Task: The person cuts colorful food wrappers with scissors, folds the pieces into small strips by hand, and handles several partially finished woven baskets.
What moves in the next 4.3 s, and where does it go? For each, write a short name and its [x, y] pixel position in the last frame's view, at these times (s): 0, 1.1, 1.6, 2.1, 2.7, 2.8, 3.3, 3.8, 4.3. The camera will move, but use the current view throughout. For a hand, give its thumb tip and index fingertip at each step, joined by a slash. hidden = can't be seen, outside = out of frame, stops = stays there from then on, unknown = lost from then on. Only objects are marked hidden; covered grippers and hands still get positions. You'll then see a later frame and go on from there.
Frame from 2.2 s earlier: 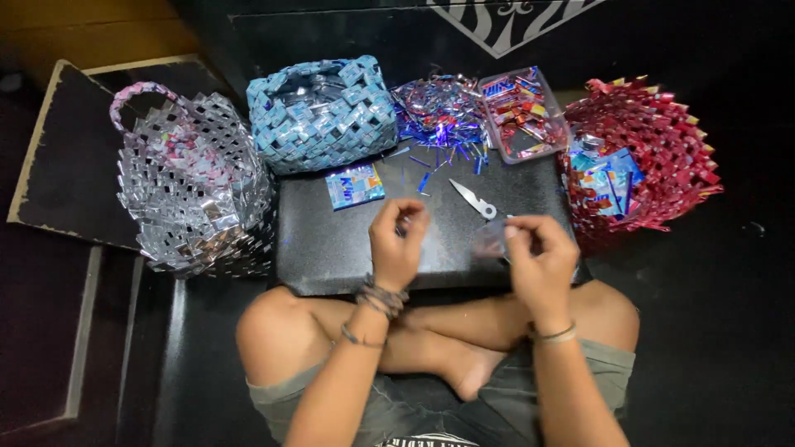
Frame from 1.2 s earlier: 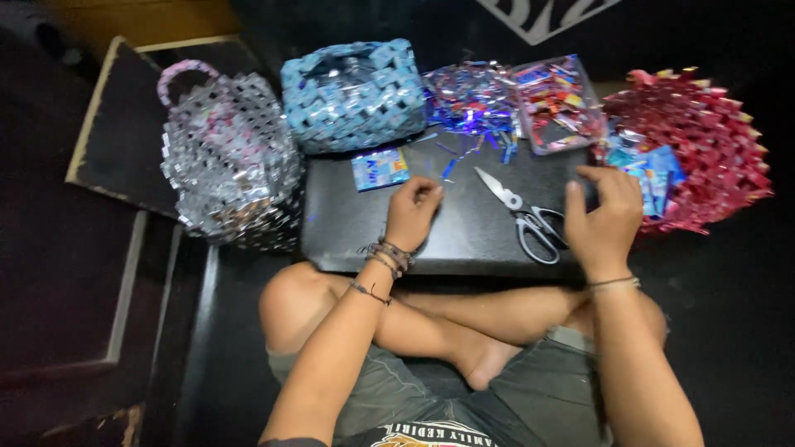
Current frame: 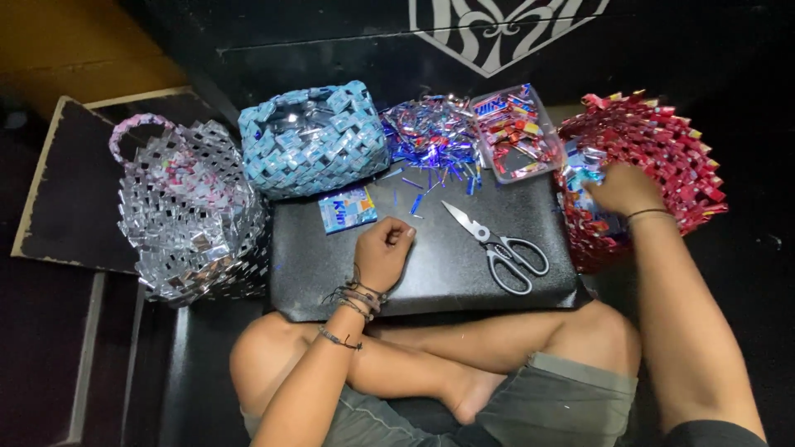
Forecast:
scissors with black and white handles: [491, 241] [491, 241] [491, 241] [491, 241] [480, 239] [482, 238] [487, 255] [450, 279] [439, 274]
blue Klin wrapper: [348, 209] [346, 209] [374, 212] [383, 228] [372, 223] [363, 227] [371, 225] [372, 230] [369, 234]
left hand: [410, 234]/[409, 236] [335, 219]/[340, 220] [358, 232]/[360, 228] [377, 232]/[375, 236] [359, 231]/[356, 227] [355, 232]/[352, 227] [355, 230]/[353, 229] [356, 236]/[362, 232] [353, 240]/[361, 240]
right hand: [587, 186]/[606, 175] [374, 253]/[372, 230] [391, 230]/[385, 221] [392, 237]/[395, 208] [489, 281]/[496, 242] [490, 277]/[498, 240] [492, 300]/[492, 259] [431, 318]/[436, 270] [421, 305]/[424, 266]

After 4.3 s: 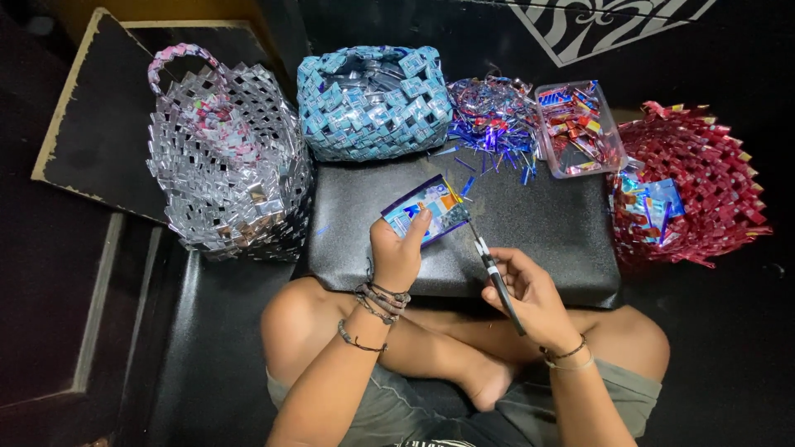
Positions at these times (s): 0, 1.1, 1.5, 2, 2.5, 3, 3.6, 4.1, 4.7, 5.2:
scissors with black and white handles: [488, 262] [493, 262] [495, 261] [499, 259] [504, 251] [507, 240] [510, 244] [512, 241] [528, 226] [528, 226]
blue Klin wrapper: [426, 211] [433, 218] [437, 221] [435, 219] [431, 205] [426, 197] [424, 193] [427, 192] [448, 199] [431, 218]
left hand: [423, 214]/[429, 217] [431, 219]/[435, 224] [436, 220]/[441, 232] [433, 219]/[439, 227] [407, 211]/[423, 210] [375, 195]/[420, 194] [365, 193]/[417, 189] [401, 199]/[421, 199] [429, 212]/[440, 207] [416, 212]/[422, 200]
right hand: [481, 291]/[484, 252] [488, 287]/[492, 254] [489, 285]/[492, 252] [492, 282]/[496, 252] [497, 277]/[503, 250] [494, 272]/[518, 239] [509, 280]/[527, 240] [524, 276]/[529, 235] [451, 206]/[449, 201] [447, 210]/[438, 198]

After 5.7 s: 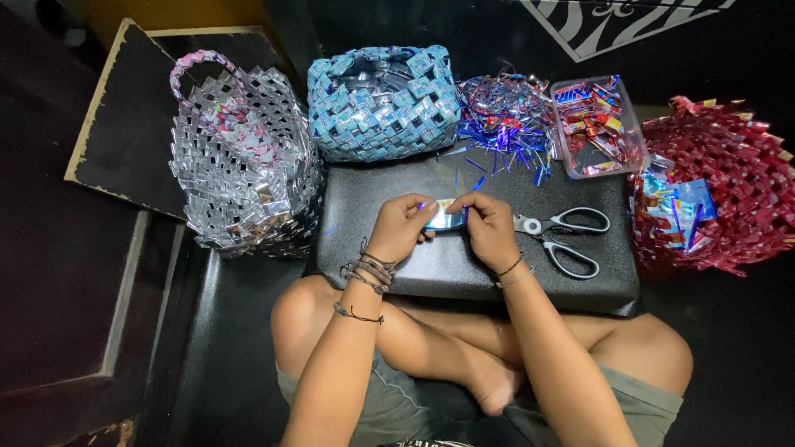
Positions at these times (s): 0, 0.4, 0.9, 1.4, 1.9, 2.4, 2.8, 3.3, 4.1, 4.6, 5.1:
right hand: [468, 211]/[451, 211] [455, 200]/[447, 195] [453, 197]/[449, 201] [453, 205]/[448, 194] [453, 205]/[451, 195] [459, 197]/[450, 192] [449, 204]/[451, 212] [460, 191]/[452, 210] [458, 196]/[447, 204] [457, 197]/[448, 210] [469, 192]/[453, 212]

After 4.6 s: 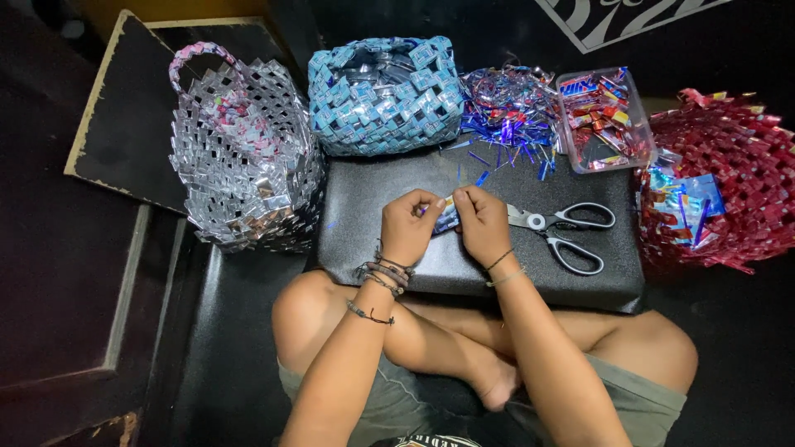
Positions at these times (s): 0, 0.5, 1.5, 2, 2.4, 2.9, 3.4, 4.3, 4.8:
scissors with black and white handles: [543, 223] [543, 223] [543, 223] [543, 223] [543, 223] [543, 223] [546, 233] [526, 285] [491, 274]
blue Klin wrapper: [447, 215] [450, 212] [444, 195] [443, 191] [454, 207] [456, 213] [440, 198] [434, 192] [455, 209]
left hand: [440, 203]/[440, 209] [433, 205]/[436, 209] [419, 193]/[422, 197] [424, 194]/[418, 179] [435, 205]/[440, 198] [441, 215]/[443, 220] [436, 212]/[433, 209] [441, 209]/[444, 227] [456, 227]/[459, 244]
right hand: [460, 192]/[450, 205] [472, 187]/[456, 208] [495, 177]/[465, 171] [464, 192]/[464, 170] [476, 191]/[468, 174] [495, 189]/[487, 169] [566, 258]/[564, 218] [525, 318]/[531, 267] [496, 311]/[501, 262]

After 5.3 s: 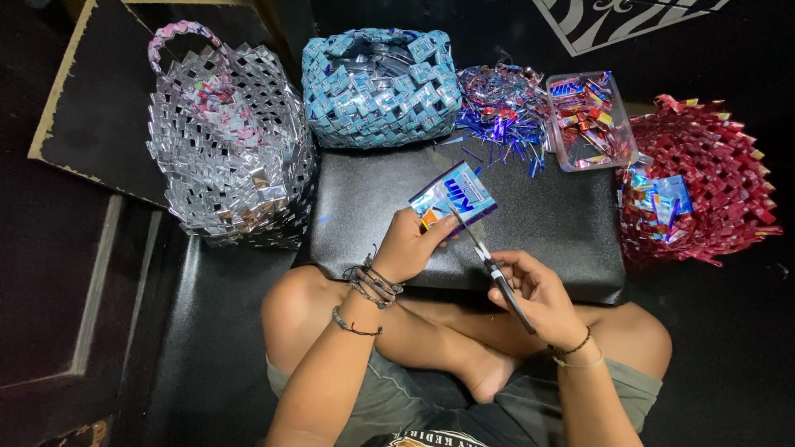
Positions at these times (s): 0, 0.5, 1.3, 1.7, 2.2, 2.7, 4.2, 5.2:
scissors with black and white handles: [489, 263] [489, 265] [488, 262] [488, 261] [487, 264] [486, 266] [531, 257] [529, 246]
blue Klin wrapper: [452, 200] [453, 204] [463, 214] [467, 217] [470, 220] [473, 225] [474, 205] [452, 200]
left hand: [457, 218]/[456, 236] [440, 205]/[441, 222] [454, 216]/[447, 237] [457, 218]/[453, 235] [445, 208]/[449, 217] [450, 215]/[451, 220] [443, 201]/[443, 178] [454, 207]/[454, 207]
right hand: [487, 294]/[490, 258] [488, 295]/[490, 261] [488, 292]/[490, 258] [487, 290]/[490, 255] [485, 291]/[487, 257] [483, 287]/[487, 256] [514, 280]/[534, 253] [515, 281]/[545, 245]

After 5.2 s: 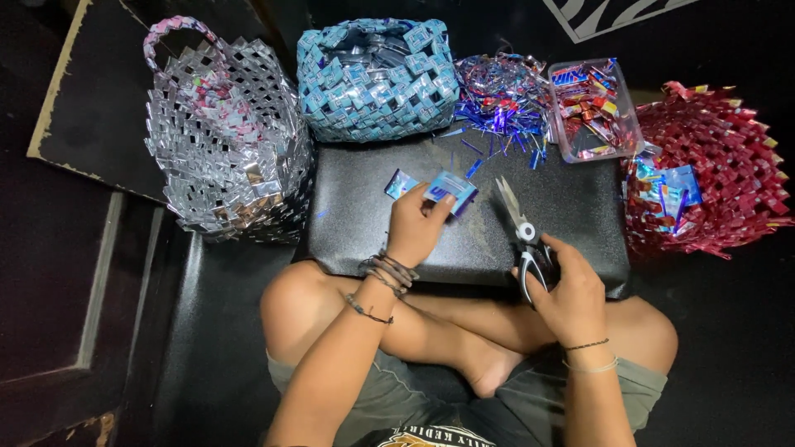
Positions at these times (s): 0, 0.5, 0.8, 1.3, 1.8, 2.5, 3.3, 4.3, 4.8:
scissors with black and white handles: [527, 240] [506, 231] [503, 231] [513, 232] stops
blue Klin wrapper: [450, 194] [434, 197] [433, 197] [439, 202] [449, 202] [439, 206] [453, 204] [470, 213] [444, 220]
left hand: [452, 200]/[452, 201] [445, 197]/[438, 219] [442, 194]/[436, 220] [451, 199]/[440, 230] [448, 197]/[443, 227] [441, 197]/[423, 226] [434, 203]/[443, 204] [456, 218]/[455, 221] [451, 213]/[468, 211]
right hand: [514, 274]/[545, 238] [519, 267]/[527, 225] [517, 265]/[528, 224] [479, 249]/[482, 224] [463, 209]/[460, 225] [454, 204]/[446, 217] [475, 200]/[472, 203] [473, 224]/[466, 245] [449, 265]/[448, 234]

